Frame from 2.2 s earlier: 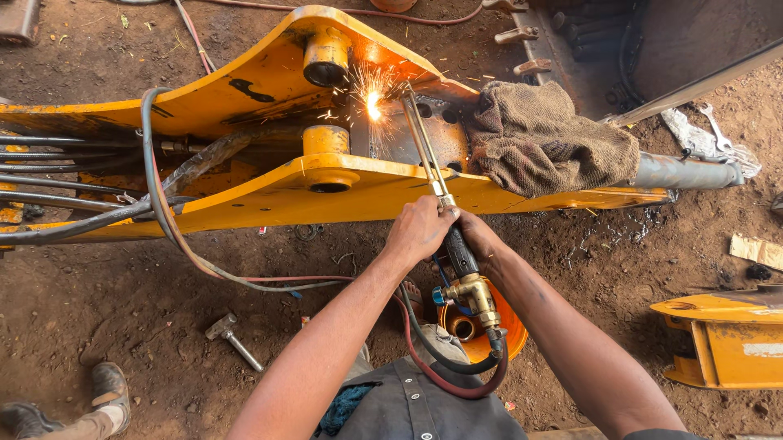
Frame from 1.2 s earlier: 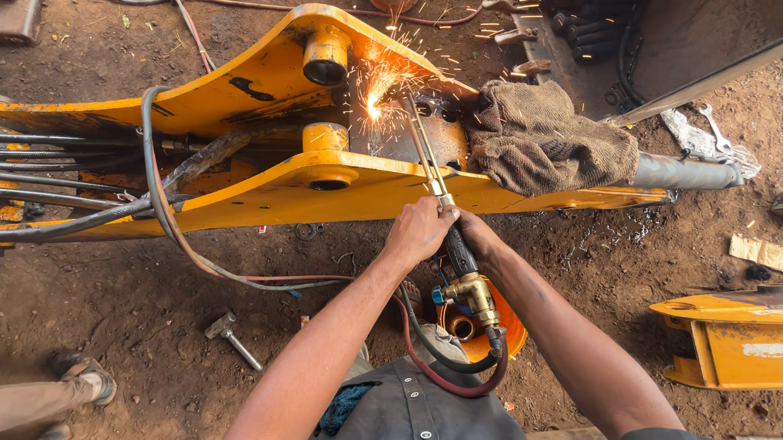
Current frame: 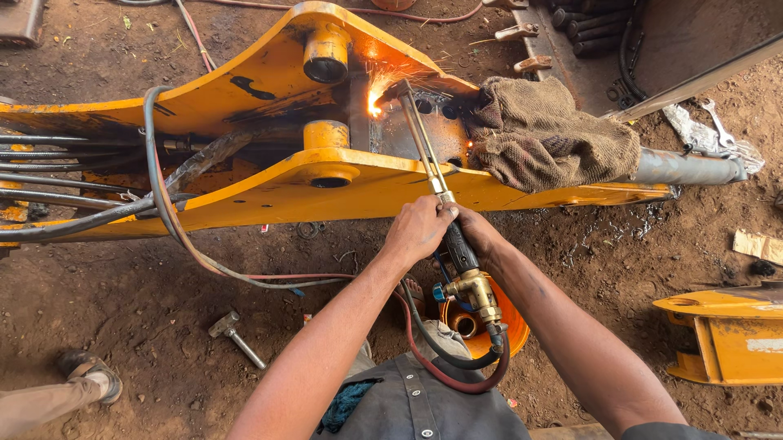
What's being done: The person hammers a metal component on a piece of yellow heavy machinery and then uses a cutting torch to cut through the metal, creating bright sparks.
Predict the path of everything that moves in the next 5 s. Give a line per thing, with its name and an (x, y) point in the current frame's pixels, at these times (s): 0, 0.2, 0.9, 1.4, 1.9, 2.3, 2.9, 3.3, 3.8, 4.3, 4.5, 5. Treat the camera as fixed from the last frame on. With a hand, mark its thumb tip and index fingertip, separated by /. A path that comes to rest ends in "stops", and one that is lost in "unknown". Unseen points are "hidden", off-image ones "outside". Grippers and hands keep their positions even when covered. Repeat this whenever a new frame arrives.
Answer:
brass cutting torch with black grip: (450, 218) (450, 217) (449, 218) (449, 221) (450, 223) (447, 223) (450, 223) (452, 225) (452, 224) (458, 216) (473, 198) (466, 209)
left hand: (453, 210)/(441, 215) (454, 210)/(442, 215) (453, 212)/(441, 216) (453, 213)/(441, 219) (453, 216)/(442, 224) (451, 215)/(440, 220) (455, 217)/(443, 222) (455, 216)/(445, 222) (455, 217)/(445, 222) (464, 213)/(453, 212) (480, 212)/(474, 201) (469, 218)/(468, 218)
right hand: (446, 204)/(437, 218) (448, 205)/(436, 215) (446, 205)/(436, 218) (448, 207)/(436, 221) (449, 211)/(435, 221) (445, 209)/(432, 222) (449, 210)/(435, 220) (451, 211)/(435, 224) (450, 213)/(435, 224) (454, 206)/(443, 223) (467, 196)/(457, 210) (468, 210)/(453, 223)

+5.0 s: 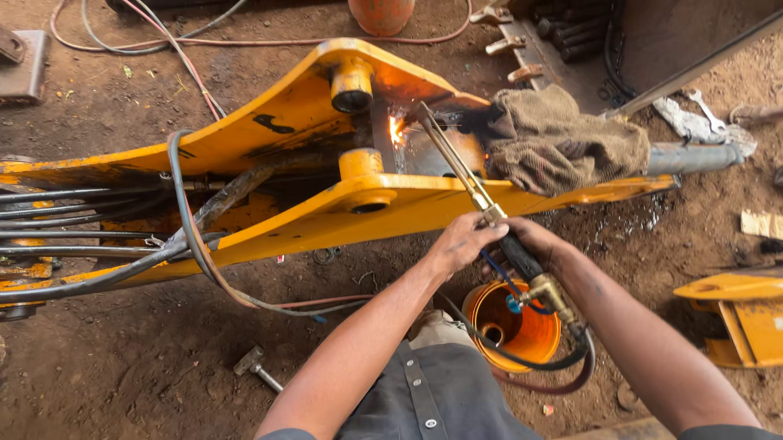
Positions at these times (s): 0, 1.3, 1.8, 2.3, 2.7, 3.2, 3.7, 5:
left hand: (503, 229)/(500, 228) (500, 216)/(504, 220) (502, 213)/(505, 219) (501, 213)/(503, 220) (500, 216)/(503, 222) (501, 219)/(503, 226) stops

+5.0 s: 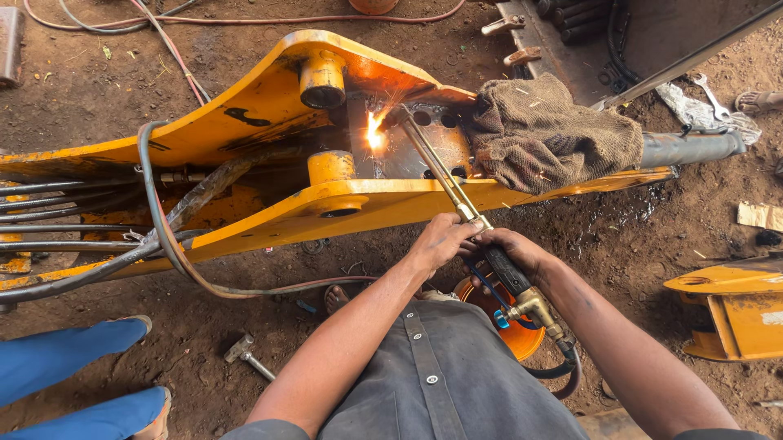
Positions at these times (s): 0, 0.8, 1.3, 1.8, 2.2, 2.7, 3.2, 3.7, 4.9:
brass cutting torch with black grip: (481, 227) (480, 232) (479, 231) (477, 234) (479, 235) (476, 238) (478, 242) stops
left hand: (477, 224)/(481, 231) (476, 225)/(480, 233) (475, 226)/(476, 234) (473, 228)/(474, 235) (472, 230)/(473, 235) (471, 231)/(472, 238) (471, 235)/(473, 241) (471, 236)/(474, 241) (471, 239)/(476, 247)
right hand: (480, 236)/(464, 250) (479, 239)/(464, 253) (478, 240)/(466, 250) (476, 241)/(463, 255) (476, 242)/(465, 254) (475, 244)/(465, 256) (475, 246)/(464, 259) (476, 248)/(466, 262) (476, 252)/(470, 267)

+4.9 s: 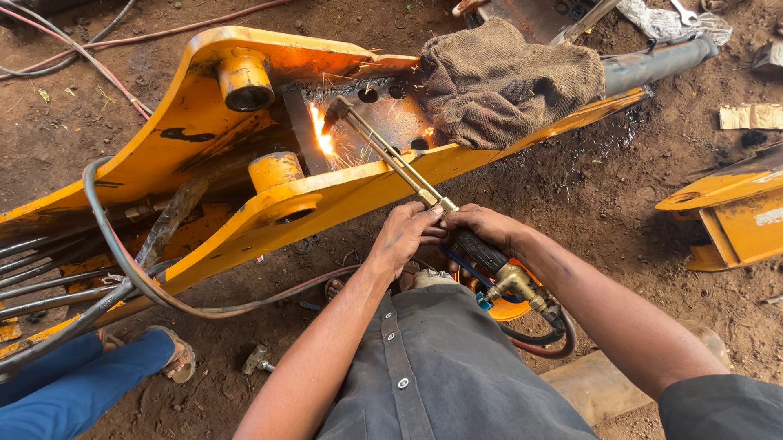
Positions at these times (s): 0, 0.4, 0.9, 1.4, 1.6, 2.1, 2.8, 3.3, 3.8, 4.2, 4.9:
left hand: (437, 209)/(445, 214) (437, 209)/(445, 214) (438, 211)/(447, 216) (438, 211)/(448, 218) (439, 212)/(448, 219) (441, 212)/(448, 218) (448, 207)/(458, 213) (452, 211)/(460, 217) stops
right hand: (447, 220)/(445, 236) (448, 220)/(445, 237) (449, 222)/(447, 241) (450, 223)/(447, 241) (450, 224)/(446, 241) (453, 224)/(450, 239) (460, 221)/(454, 236) (464, 222)/(458, 238) stops

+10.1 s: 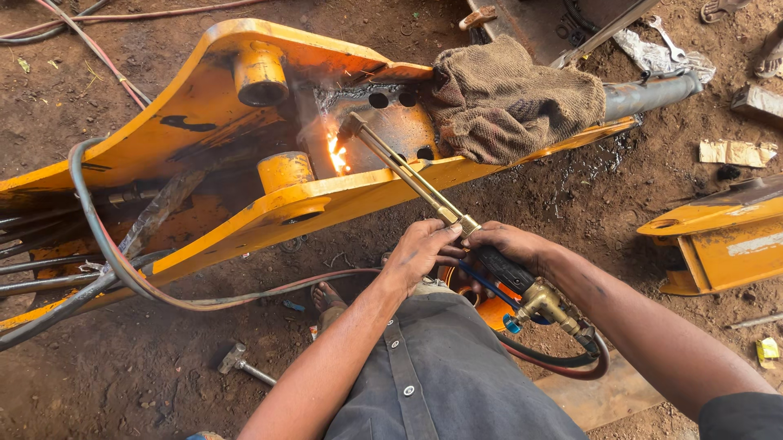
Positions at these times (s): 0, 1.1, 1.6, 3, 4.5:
right hand: (469, 240)/(462, 259) (471, 234)/(467, 251) (471, 236)/(466, 253) (479, 239)/(478, 258) (482, 234)/(481, 251)

